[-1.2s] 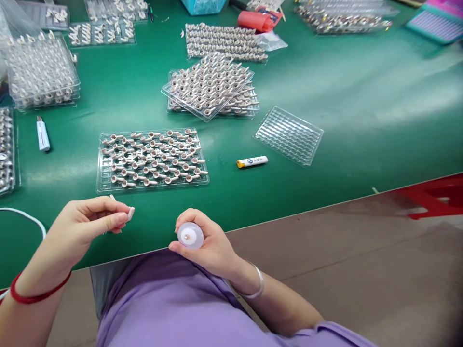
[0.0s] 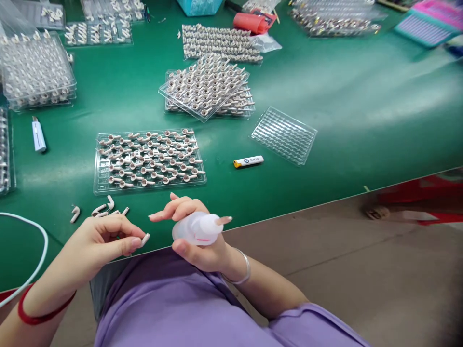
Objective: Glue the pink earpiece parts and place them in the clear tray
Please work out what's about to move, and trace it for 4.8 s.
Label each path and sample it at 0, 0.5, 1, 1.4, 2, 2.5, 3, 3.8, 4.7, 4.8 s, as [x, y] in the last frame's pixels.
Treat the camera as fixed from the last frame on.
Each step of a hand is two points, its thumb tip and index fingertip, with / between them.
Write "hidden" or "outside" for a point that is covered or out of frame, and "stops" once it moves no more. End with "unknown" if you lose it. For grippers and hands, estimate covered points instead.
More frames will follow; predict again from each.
translucent glue bottle: [198, 229] [193, 232] [216, 239] [210, 232] [165, 236] [168, 256] [167, 257] [167, 257] [153, 279] [152, 278]
pink earpiece part: [145, 239] [105, 170] [108, 166] stops
pink earpiece part: [111, 201] [111, 201] [111, 201] [110, 201] [127, 248] [125, 248] [125, 247] [126, 247] [138, 267] [140, 264]
left hand: [143, 240]/[145, 245] [100, 174]/[104, 171] [101, 169]/[102, 168] [115, 204]/[105, 211] [124, 257]/[127, 247] [122, 256]/[125, 246] [122, 258]/[126, 247] [123, 257]/[126, 245] [142, 273]/[147, 270] [144, 271]/[149, 270]
right hand: [172, 249]/[176, 225] [175, 244]/[180, 225] [195, 251]/[197, 234] [191, 241]/[195, 230] [160, 258]/[164, 225] [165, 269]/[161, 246] [164, 270]/[157, 244] [164, 268]/[158, 244] [154, 268]/[147, 263] [156, 265]/[147, 263]

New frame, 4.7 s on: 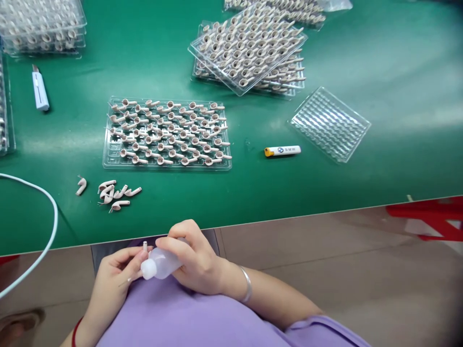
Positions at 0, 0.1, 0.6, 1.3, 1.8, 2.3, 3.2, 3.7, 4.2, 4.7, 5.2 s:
translucent glue bottle: [162, 263] [160, 262] [159, 263] [161, 260] [162, 258] [166, 258] [217, 199] stops
pink earpiece part: [145, 248] [146, 245] [146, 243] [148, 243] [148, 242] [147, 242] [142, 263] [142, 265] [112, 144] [127, 157] [127, 157]
left hand: [148, 254]/[152, 251] [151, 253]/[154, 251] [153, 252]/[152, 245] [152, 245]/[153, 239] [149, 244]/[154, 240] [150, 243]/[154, 242] [147, 260]/[146, 267] [142, 265]/[141, 263] [106, 140]/[109, 138] [122, 168]/[119, 167] [131, 196]/[134, 197]
right hand: [163, 251]/[157, 246] [165, 249]/[157, 246] [166, 247]/[159, 246] [169, 243]/[161, 244] [170, 245]/[163, 244] [171, 244]/[164, 242] [194, 205]/[208, 189] [195, 204]/[206, 188] [194, 203]/[206, 189] [194, 203]/[206, 189] [195, 207]/[206, 185]

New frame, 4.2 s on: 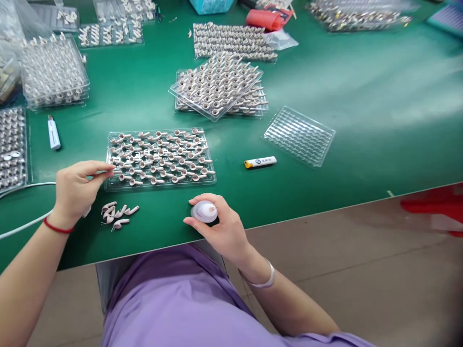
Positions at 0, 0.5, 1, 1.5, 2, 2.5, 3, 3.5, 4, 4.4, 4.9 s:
translucent glue bottle: [205, 211] [205, 211] [203, 211] [175, 232] [180, 247] [176, 249] [176, 249] [177, 249] [167, 276] stops
pink earpiece part: [116, 172] [128, 181] stops
pink earpiece part: [132, 211] [132, 211] [136, 212] [137, 240] [134, 237] [134, 237] [134, 237] [134, 238] [145, 266] [149, 261] [151, 258]
left hand: [110, 170]/[113, 167] [124, 191]/[121, 190] [132, 215]/[135, 215] [132, 248]/[136, 238] [130, 246]/[133, 236] [130, 246]/[133, 237] [131, 246]/[134, 235] [130, 245]/[134, 235] [142, 271]/[148, 264] [156, 263]/[158, 268] [156, 259]/[158, 264]
right hand: [187, 217]/[196, 204] [187, 217]/[196, 204] [188, 220]/[195, 200] [169, 250]/[174, 221] [174, 261]/[173, 235] [171, 260]/[168, 237] [170, 261]/[166, 237] [172, 261]/[168, 238] [166, 266]/[156, 252] [165, 261]/[159, 264] [168, 260]/[161, 263]

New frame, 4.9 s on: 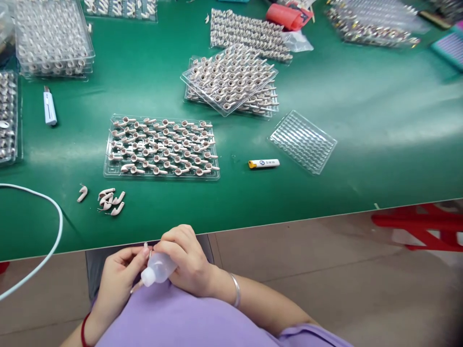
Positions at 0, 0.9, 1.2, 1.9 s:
translucent glue bottle: [158, 268] [160, 267] [160, 266] [191, 254]
pink earpiece part: [145, 248] [146, 247] [145, 247] [141, 258]
left hand: [152, 250]/[152, 255] [155, 249]/[154, 252] [151, 248]/[152, 251] [141, 262]/[143, 258]
right hand: [163, 251]/[156, 254] [163, 250]/[158, 251] [161, 250]/[159, 251] [167, 252]/[182, 242]

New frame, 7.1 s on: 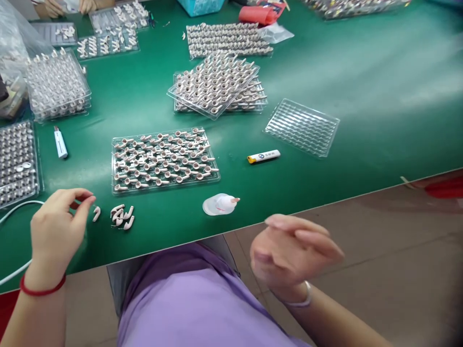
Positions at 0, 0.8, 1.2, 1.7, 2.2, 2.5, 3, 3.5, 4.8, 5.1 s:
translucent glue bottle: [219, 204] [164, 223] [177, 233] [177, 237] [175, 241] [179, 247] [178, 247] [178, 247] [171, 276] [170, 274]
pink earpiece part: [96, 213] [148, 250] [156, 258] [141, 256] [135, 245] [136, 245] [138, 245] [137, 245] [156, 262] [157, 259]
left hand: [92, 197]/[94, 199] [139, 261]/[146, 263] [144, 251]/[155, 256] [140, 259]/[145, 256] [130, 253]/[133, 242] [132, 252]/[135, 240] [134, 253]/[135, 241] [133, 254]/[135, 241] [161, 263]/[165, 270] [163, 264]/[164, 270]
right hand: [253, 246]/[293, 233] [154, 255]/[157, 226] [160, 262]/[164, 233] [171, 263]/[166, 222] [171, 260]/[168, 233] [174, 261]/[168, 236] [174, 261]/[168, 238] [174, 259]/[168, 238] [170, 259]/[166, 261] [169, 257]/[165, 259]

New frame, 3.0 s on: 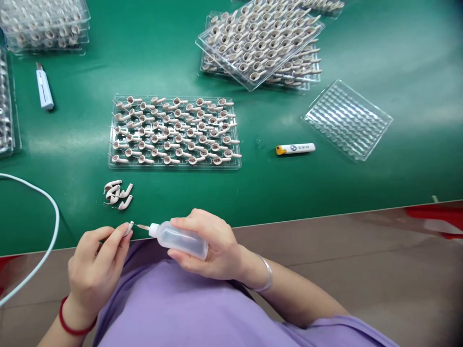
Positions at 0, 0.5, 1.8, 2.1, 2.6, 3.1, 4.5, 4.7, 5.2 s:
translucent glue bottle: [180, 239] [180, 239] [167, 268] [165, 266] [164, 266] [164, 265] [217, 215] [204, 193] [200, 195]
pink earpiece part: [130, 227] [129, 227] [148, 247] [150, 244] [150, 244] [151, 244] [146, 248] [91, 190] [90, 182]
left hand: [124, 234]/[127, 224] [123, 235]/[127, 223] [155, 250]/[158, 256] [156, 251]/[157, 255] [156, 247]/[156, 253] [158, 246]/[158, 248] [143, 248]/[144, 243] [96, 199]/[96, 190] [84, 181]/[87, 174]
right hand: [173, 253]/[170, 227] [173, 251]/[170, 228] [167, 249]/[162, 250] [166, 246]/[161, 249] [165, 246]/[160, 248] [167, 246]/[161, 248] [194, 221]/[202, 205] [187, 204]/[193, 186] [181, 205]/[187, 189]

